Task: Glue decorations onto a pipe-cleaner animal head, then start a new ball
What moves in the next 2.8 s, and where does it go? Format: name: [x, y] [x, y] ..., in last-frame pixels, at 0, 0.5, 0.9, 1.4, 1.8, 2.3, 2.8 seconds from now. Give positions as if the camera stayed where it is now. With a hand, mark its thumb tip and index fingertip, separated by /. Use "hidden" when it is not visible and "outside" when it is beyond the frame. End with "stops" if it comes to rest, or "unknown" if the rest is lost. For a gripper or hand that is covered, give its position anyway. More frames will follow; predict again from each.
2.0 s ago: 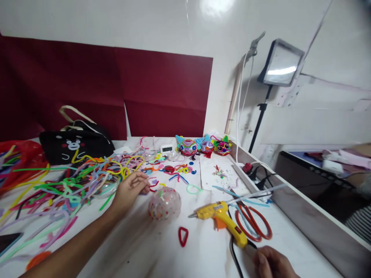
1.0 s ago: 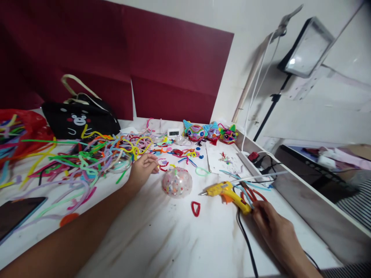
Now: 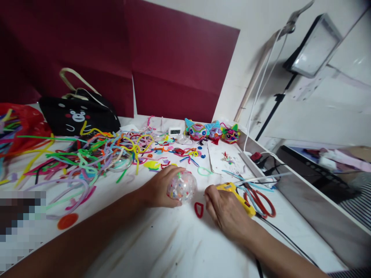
clear plastic ball with colorful specks: [182, 186] [183, 191] [186, 196] stops
left hand: [178, 205]/[185, 171] [180, 214]/[187, 175] [181, 215]/[185, 178] [177, 203]/[184, 179] [175, 198]/[184, 178] [174, 193]/[183, 179] [172, 193]/[182, 180]
right hand: [209, 197]/[207, 204] [210, 208]/[206, 217] [213, 216]/[206, 227] [214, 222]/[204, 230] [213, 223]/[201, 231] [211, 223]/[201, 228] [205, 221]/[200, 229]

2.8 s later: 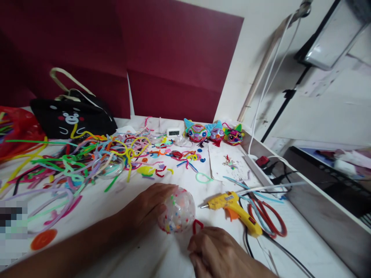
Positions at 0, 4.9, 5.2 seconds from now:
left hand: [164, 206]/[177, 190] [166, 214]/[177, 212] [168, 221]/[175, 215]
right hand: [199, 249]/[191, 260] [189, 224]/[185, 225] [194, 237]/[185, 226]

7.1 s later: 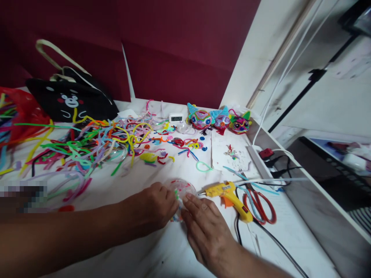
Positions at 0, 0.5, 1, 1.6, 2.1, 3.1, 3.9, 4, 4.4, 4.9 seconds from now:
clear plastic ball with colorful specks: [180, 196] [181, 195] [181, 196] [185, 197] [178, 200] [171, 195] stops
left hand: [172, 203]/[169, 208] [176, 206]/[169, 211] [172, 203]/[170, 212] [177, 194]/[170, 203] [173, 217]/[180, 182] [172, 207]/[175, 179] [175, 203]/[177, 180] stops
right hand: [190, 224]/[180, 212] [189, 229]/[179, 215] [189, 228]/[180, 212] [190, 228]/[180, 212] [187, 221]/[180, 211] [174, 202]/[173, 197] [172, 217]/[172, 201] stops

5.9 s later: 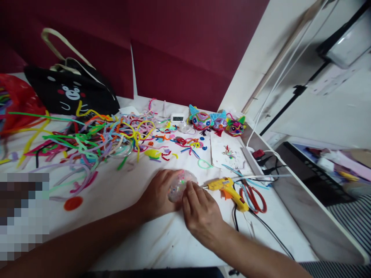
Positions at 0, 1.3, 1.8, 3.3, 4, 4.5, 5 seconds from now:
left hand: [181, 198]/[183, 173] [183, 196]/[182, 173] [182, 196]/[181, 173] [174, 197]/[181, 173] stops
right hand: [187, 203]/[182, 192] [186, 205]/[181, 192] [185, 201]/[181, 189] [185, 192]/[187, 196] [184, 189]/[188, 190] stops

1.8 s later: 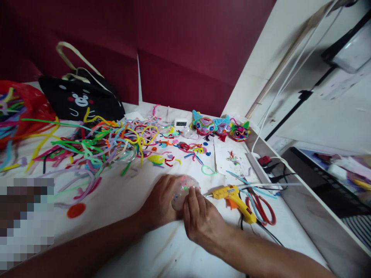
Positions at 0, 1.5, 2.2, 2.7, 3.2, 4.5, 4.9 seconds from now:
left hand: [186, 204]/[185, 180] [178, 205]/[185, 180] [177, 203]/[184, 179] [176, 204]/[184, 179] [178, 202]/[185, 179] [180, 205]/[184, 179] [181, 204]/[185, 178]
right hand: [190, 211]/[185, 198] [189, 201]/[191, 204] [188, 197]/[193, 198] [189, 199]/[192, 203] [190, 198]/[189, 196] [227, 155]/[229, 164] [236, 154]/[237, 153]

